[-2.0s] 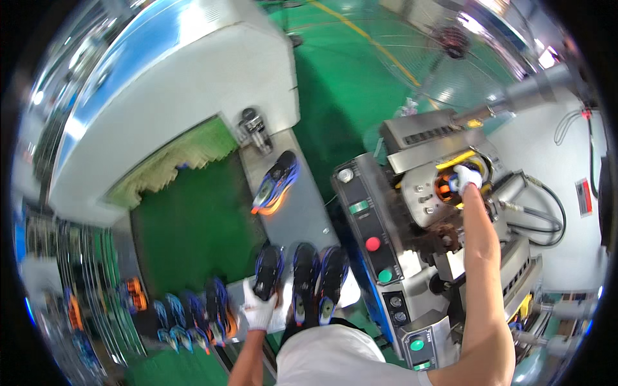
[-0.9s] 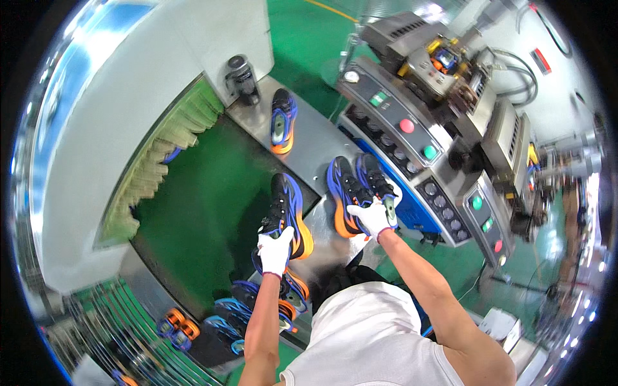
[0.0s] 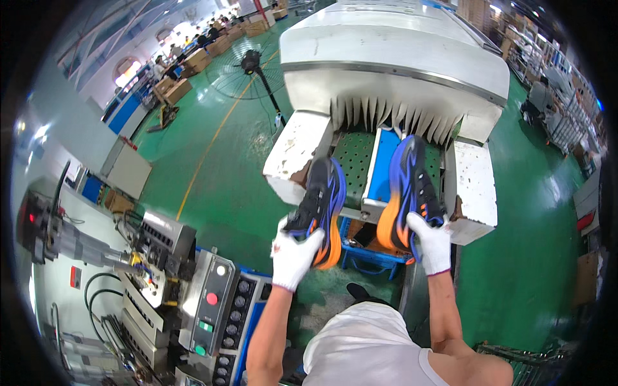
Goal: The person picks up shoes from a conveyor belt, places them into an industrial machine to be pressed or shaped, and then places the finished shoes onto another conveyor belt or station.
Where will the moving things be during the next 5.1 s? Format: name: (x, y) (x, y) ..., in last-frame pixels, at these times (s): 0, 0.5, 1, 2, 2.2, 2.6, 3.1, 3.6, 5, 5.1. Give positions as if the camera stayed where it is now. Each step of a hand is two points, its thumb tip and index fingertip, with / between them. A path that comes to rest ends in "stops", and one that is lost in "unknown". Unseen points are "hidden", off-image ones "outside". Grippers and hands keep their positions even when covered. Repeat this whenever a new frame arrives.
black, blue and orange sneaker: (319, 212) (343, 112) hidden hidden hidden hidden (342, 99) (342, 99) hidden hidden
black, blue and orange sneaker: (410, 198) (413, 129) hidden hidden hidden hidden (408, 109) (408, 109) hidden hidden
black, blue and orange sneaker: hidden hidden (146, 275) (146, 275) (146, 275) (146, 275) (146, 275) (155, 269) outside outside
black, blue and orange sneaker: hidden hidden hidden hidden hidden outside outside (232, 280) (157, 259) (144, 258)
left hand: (321, 232)/(302, 221) (358, 123)/(341, 116) outside outside outside outside (204, 381)/(184, 378) (162, 260)/(158, 273) (273, 385)/outside (269, 377)/outside
right hand: (411, 217)/(420, 207) (408, 118)/(421, 118) (292, 279)/(281, 266) (282, 228)/(277, 219) (263, 297)/(261, 289) outside (242, 379)/(233, 366) (256, 288)/(258, 287) (155, 270)/(150, 259) (175, 308)/(155, 295)

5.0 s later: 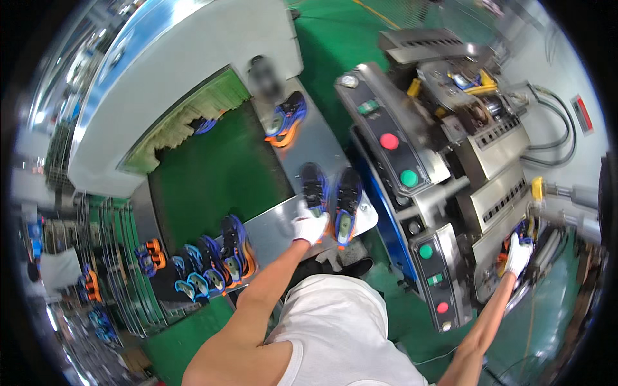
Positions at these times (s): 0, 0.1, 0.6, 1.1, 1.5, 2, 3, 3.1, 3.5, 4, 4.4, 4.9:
black, blue and orange sneaker: (473, 93) (473, 93) (473, 93) (473, 93) (473, 93) (473, 93) (470, 81) (449, 73) (289, 169) (286, 194) (277, 197) (272, 199)
black, blue and orange sneaker: (314, 196) (323, 194) (326, 198) (326, 198) (326, 198) (326, 198) (326, 198) (326, 198) (326, 198) (326, 198) (326, 198) (317, 192)
black, blue and orange sneaker: (517, 246) (531, 255) stops
black, blue and orange sneaker: (206, 124) (206, 124) (206, 124) (225, 137) (255, 194) (416, 223) (470, 215) (472, 166) (464, 113) (475, 114) (454, 96) (454, 96)
left hand: (324, 213)/(306, 200) (336, 217)/(312, 199) (214, 139)/(209, 126) (229, 134)/(222, 128) (253, 210)/(253, 193) (396, 117)/(416, 98) (456, 77)/(447, 55) (422, 80)/(414, 56) (279, 187)/(265, 175) (288, 220)/(257, 209) (294, 221)/(281, 214) (281, 220)/(271, 213)
right hand: (514, 235)/(522, 237) (482, 238)/(507, 234) (417, 286)/(444, 266) (389, 303)/(393, 309) (277, 229)/(294, 197) (405, 258)/(412, 230) (459, 243)/(464, 234) (468, 193)/(472, 187) (462, 105)/(465, 106) (464, 98)/(465, 100) (394, 198)/(409, 166) (323, 206)/(344, 196)

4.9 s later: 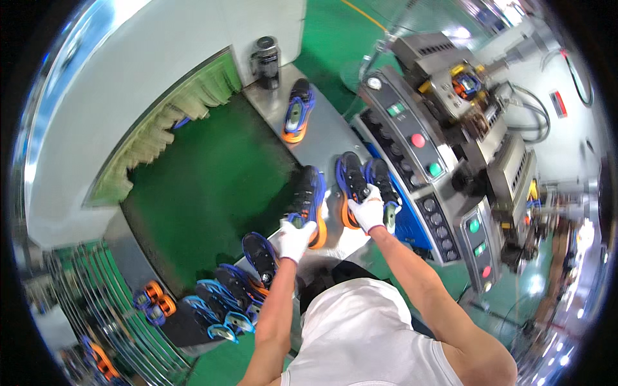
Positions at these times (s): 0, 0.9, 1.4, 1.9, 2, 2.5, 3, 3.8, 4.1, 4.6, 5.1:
black, blue and orange sneaker: (307, 206) (448, 366) outside hidden hidden hidden hidden outside stops
black, blue and orange sneaker: (351, 188) outside outside hidden hidden hidden hidden outside stops
black, blue and orange sneaker: (534, 209) (534, 209) (534, 209) (534, 209) (534, 209) (534, 209) (534, 209) (534, 209) (534, 209) (503, 185) (527, 202)
black, blue and orange sneaker: hidden hidden hidden hidden hidden hidden hidden (331, 190) (497, 270) (495, 302) (527, 250)
left hand: (313, 224)/(294, 218) (431, 358)/(436, 347) outside/(458, 384) (339, 233)/(329, 227) (243, 187)/(235, 183) (153, 182)/(147, 174) (116, 181)/(113, 181) (352, 208)/(351, 201) (508, 216)/(524, 187) (496, 184)/(493, 168) (507, 199)/(505, 186)
right hand: (351, 200)/(369, 186) outside outside (410, 319)/(422, 312) (400, 305)/(414, 295) (397, 295)/(410, 286) (420, 290)/(427, 292) (335, 232)/(344, 224) (457, 279)/(460, 265) (457, 321)/(460, 313) (506, 259)/(506, 256)

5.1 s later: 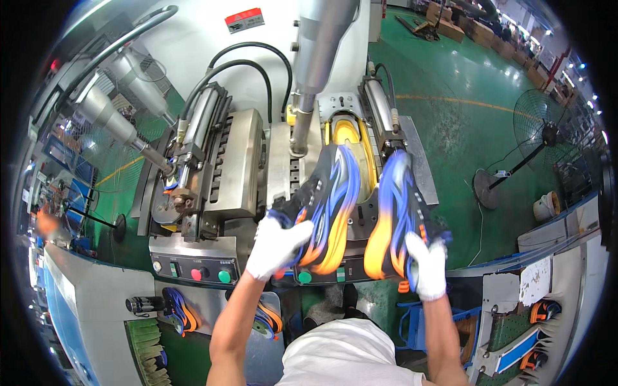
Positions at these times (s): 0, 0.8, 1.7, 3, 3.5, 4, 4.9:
black, blue and orange sneaker: (319, 210) (238, 327) stops
black, blue and orange sneaker: (166, 184) (166, 184) (166, 184) (166, 184) (196, 171) (164, 195) (232, 360)
black, blue and orange sneaker: (401, 222) (363, 140) hidden (351, 135) stops
black, blue and orange sneaker: (158, 358) (158, 358) (167, 353) (251, 303) (302, 259) (266, 242) (208, 174)
left hand: (306, 228)/(301, 211) (253, 330)/(241, 333) (164, 348)/(158, 350) (160, 275)/(146, 259) (197, 181)/(178, 171) (163, 196)/(145, 193) (258, 362)/(243, 370)
right hand: (403, 240)/(407, 229) (350, 144)/(360, 140) (312, 305)/(321, 288) (278, 326)/(270, 302) (324, 304)/(322, 268) (288, 270)/(286, 252) (205, 175)/(208, 169)

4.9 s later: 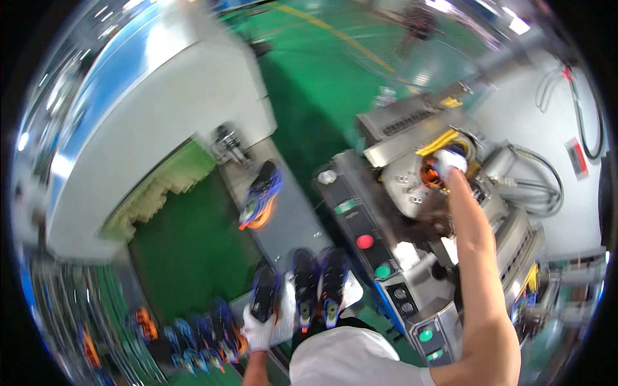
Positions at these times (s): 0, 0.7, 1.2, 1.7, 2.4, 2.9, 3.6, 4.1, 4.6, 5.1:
black, blue and orange sneaker: (305, 287) (305, 287) (295, 301) outside outside hidden hidden hidden hidden outside
black, blue and orange sneaker: (265, 294) (265, 290) (251, 283) outside outside hidden hidden hidden hidden outside
black, blue and orange sneaker: (442, 166) (420, 182) stops
black, blue and orange sneaker: hidden hidden hidden hidden hidden hidden hidden hidden (175, 280) (353, 380)
left hand: (275, 313)/(252, 301) (272, 307)/(260, 296) (248, 297)/(239, 291) outside outside (267, 306)/(261, 298) (134, 222)/(131, 222) (125, 223)/(123, 223) (180, 281)/(178, 275) (380, 385)/(411, 372)
right hand: (439, 161)/(443, 160) (337, 290)/(360, 258) (299, 309)/(316, 302) outside outside outside (355, 380)/(370, 378) (360, 385)/(375, 383) (229, 318)/(233, 299) outside/(360, 376)

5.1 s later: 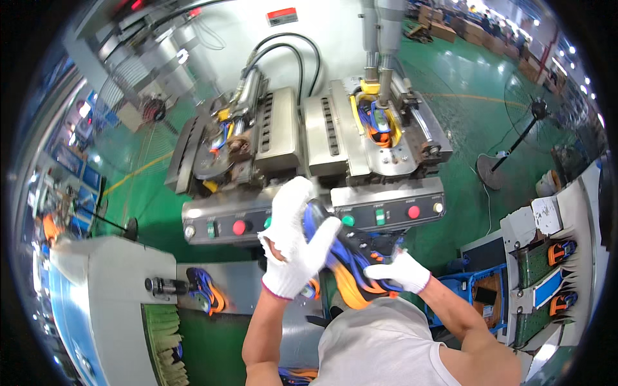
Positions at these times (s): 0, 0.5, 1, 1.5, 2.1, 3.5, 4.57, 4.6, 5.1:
black, blue and orange sneaker: (378, 124) (363, 130) (363, 138) (276, 332) (273, 292) (266, 290) stops
black, blue and orange sneaker: (222, 133) (222, 133) (222, 133) (222, 133) (222, 133) (222, 133) (224, 158) (229, 154) (204, 158)
black, blue and orange sneaker: (350, 256) (443, 238) (424, 159) (375, 122) (388, 116) stops
black, blue and orange sneaker: (175, 343) (175, 343) (175, 343) (175, 343) (175, 343) (273, 320) (350, 223) (351, 222) (321, 192)
left hand: (329, 221)/(308, 187) (376, 133)/(358, 131) (352, 155)/(346, 145) (280, 330)/(268, 335) (285, 296)/(275, 297) (262, 335)/(249, 320) (241, 143)/(225, 145) (241, 138)/(225, 141) (201, 162)/(181, 165)
right hand: (365, 270)/(364, 254) (450, 265)/(452, 249) (432, 178)/(432, 171) (369, 121)/(375, 123) (362, 219)/(351, 191) (269, 333)/(254, 317) (363, 219)/(354, 199) (364, 219)/(356, 200) (330, 198)/(325, 189)

